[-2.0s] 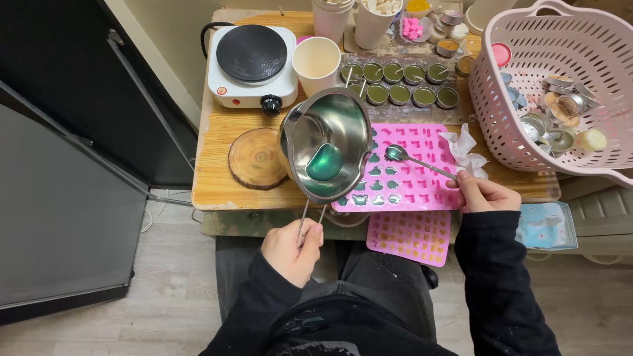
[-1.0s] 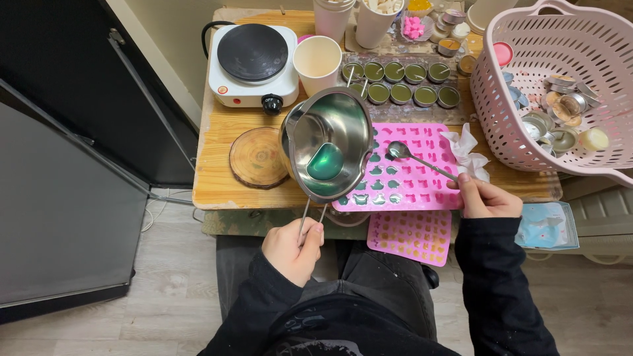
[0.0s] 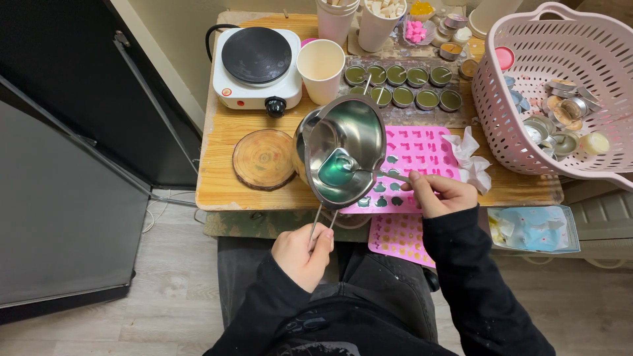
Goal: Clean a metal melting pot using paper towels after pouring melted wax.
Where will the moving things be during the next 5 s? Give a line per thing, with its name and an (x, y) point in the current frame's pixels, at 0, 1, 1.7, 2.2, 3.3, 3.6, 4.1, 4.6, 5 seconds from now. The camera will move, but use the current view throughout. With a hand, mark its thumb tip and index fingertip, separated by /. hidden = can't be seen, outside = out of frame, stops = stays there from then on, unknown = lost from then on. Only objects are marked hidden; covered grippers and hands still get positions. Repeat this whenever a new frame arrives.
stainless steel melting pot: (340, 152) (335, 148) (319, 146) (318, 146) (320, 148) (321, 148) (331, 150) (337, 152) (337, 152)
long-handled metal spoon: (376, 172) (396, 167) (428, 153) (424, 153) (426, 153) (423, 149) (371, 169) (364, 176) (361, 177)
left hand: (329, 233)/(329, 246) (324, 228)/(324, 244) (314, 226)/(317, 241) (313, 226)/(315, 242) (313, 228)/(317, 243) (314, 228)/(318, 242) (321, 230)/(323, 245) stops
right hand: (414, 175)/(407, 182) (442, 169)/(433, 180) (468, 160)/(458, 169) (461, 160)/(453, 168) (463, 164)/(454, 170) (468, 160)/(454, 169) (407, 175)/(401, 181) (402, 175)/(396, 183) (399, 176)/(394, 185)

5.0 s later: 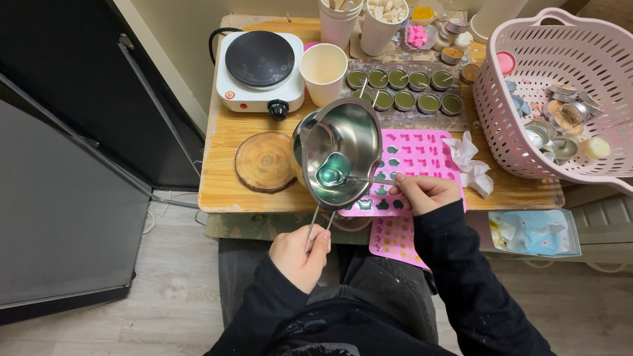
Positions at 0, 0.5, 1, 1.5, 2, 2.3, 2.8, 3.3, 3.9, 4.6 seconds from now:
stainless steel melting pot: (338, 154) (334, 153) (324, 151) (324, 151) (324, 152) (324, 152) (324, 153) (324, 152) (326, 154) (343, 158)
long-handled metal spoon: (362, 179) (372, 173) (406, 158) (422, 146) (422, 145) (421, 145) (422, 145) (422, 146) (425, 145) (397, 173)
right hand: (400, 178)/(395, 187) (413, 173)/(407, 185) (452, 160)/(444, 173) (462, 153)/(451, 163) (458, 152)/(450, 161) (456, 152)/(449, 161) (456, 154)/(448, 162) (456, 157)/(450, 160) (459, 157)/(450, 161) (438, 187)/(429, 193)

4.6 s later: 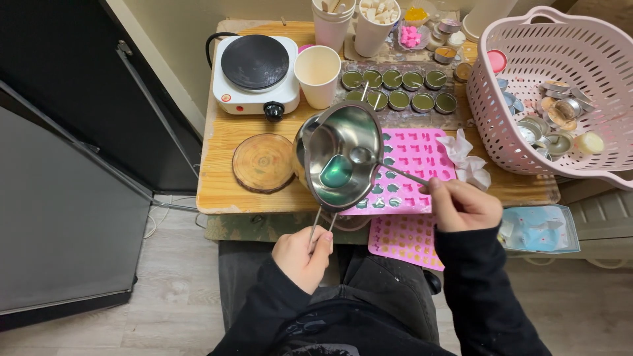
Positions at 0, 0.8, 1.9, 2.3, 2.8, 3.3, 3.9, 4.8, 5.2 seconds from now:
long-handled metal spoon: (394, 169) (374, 188) (407, 183) (436, 199) (440, 210) stops
right hand: (434, 181)/(426, 188) (409, 199)/(405, 205) (453, 191)/(445, 202) (479, 209)/(471, 221) (480, 224)/(471, 231) (479, 226)/(470, 231) (477, 229)/(470, 231) stops

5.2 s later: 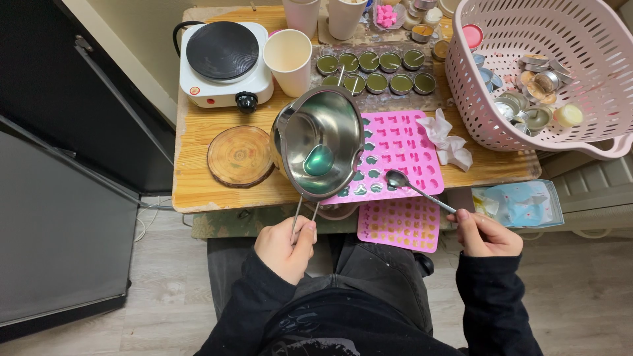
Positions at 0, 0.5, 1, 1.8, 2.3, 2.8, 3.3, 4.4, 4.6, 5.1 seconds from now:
stainless steel melting pot: (318, 144) (318, 145) (323, 146) (332, 148) (334, 148) (330, 146) (320, 143) stops
long-handled metal spoon: (423, 193) (426, 193) (400, 172) (360, 176) (358, 177) (396, 169) (424, 182) (422, 181) (422, 182) (425, 168)
right hand: (462, 212)/(455, 214) (465, 211)/(456, 214) (444, 186)/(435, 191) (395, 184)/(393, 191) (399, 180)/(395, 192) (442, 175)/(437, 188) (464, 193)/(458, 203) (458, 196)/(452, 203) (457, 197)/(450, 204) (467, 183)/(458, 198)

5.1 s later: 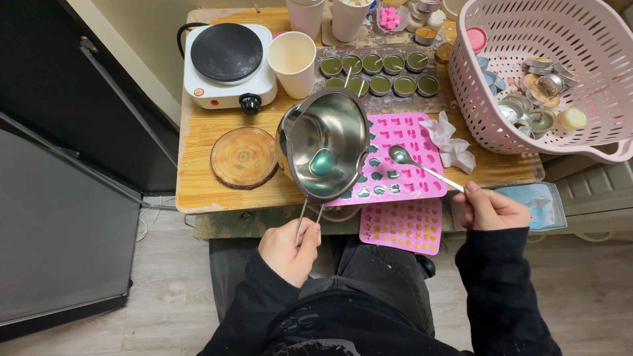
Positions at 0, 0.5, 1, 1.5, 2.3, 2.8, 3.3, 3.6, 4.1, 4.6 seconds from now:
stainless steel melting pot: (322, 146) (334, 149) (339, 151) (341, 151) (321, 145) stops
long-handled metal spoon: (428, 170) (376, 166) (363, 181) (357, 186) (421, 169) stops
left hand: (316, 226)/(318, 241) (325, 231)/(324, 247) (328, 232)/(327, 246) (328, 232)/(328, 246) (315, 227)/(317, 241) stops
right hand: (471, 186)/(461, 200) (414, 178)/(408, 185) (397, 191)/(398, 200) (397, 188)/(396, 204) (464, 177)/(460, 194) (459, 179)/(453, 189) (458, 182)/(450, 191) (457, 184)/(451, 191) (452, 189)/(450, 193) (451, 191)/(450, 193)

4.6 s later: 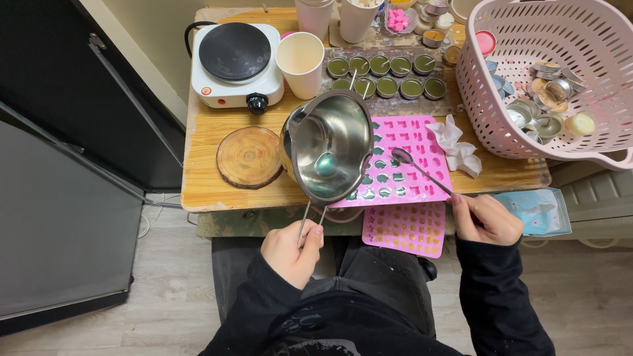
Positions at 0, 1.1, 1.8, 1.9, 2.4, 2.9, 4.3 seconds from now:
stainless steel melting pot: (326, 148) (341, 151) (346, 153) (345, 152) (322, 145) (322, 147) (332, 113)
long-handled metal spoon: (424, 173) (375, 173) (362, 186) (368, 182) (425, 166) (427, 160) (410, 167)
left hand: (318, 227)/(320, 243) (329, 233)/(327, 246) (332, 234)/(331, 244) (331, 233)/(330, 245) (316, 227)/(317, 240) (315, 227)/(317, 242) (315, 199)/(310, 207)
right hand: (457, 195)/(456, 196) (405, 185)/(411, 196) (403, 187)/(401, 203) (410, 185)/(409, 200) (469, 174)/(465, 192) (461, 173)/(455, 183) (451, 179)/(443, 190)

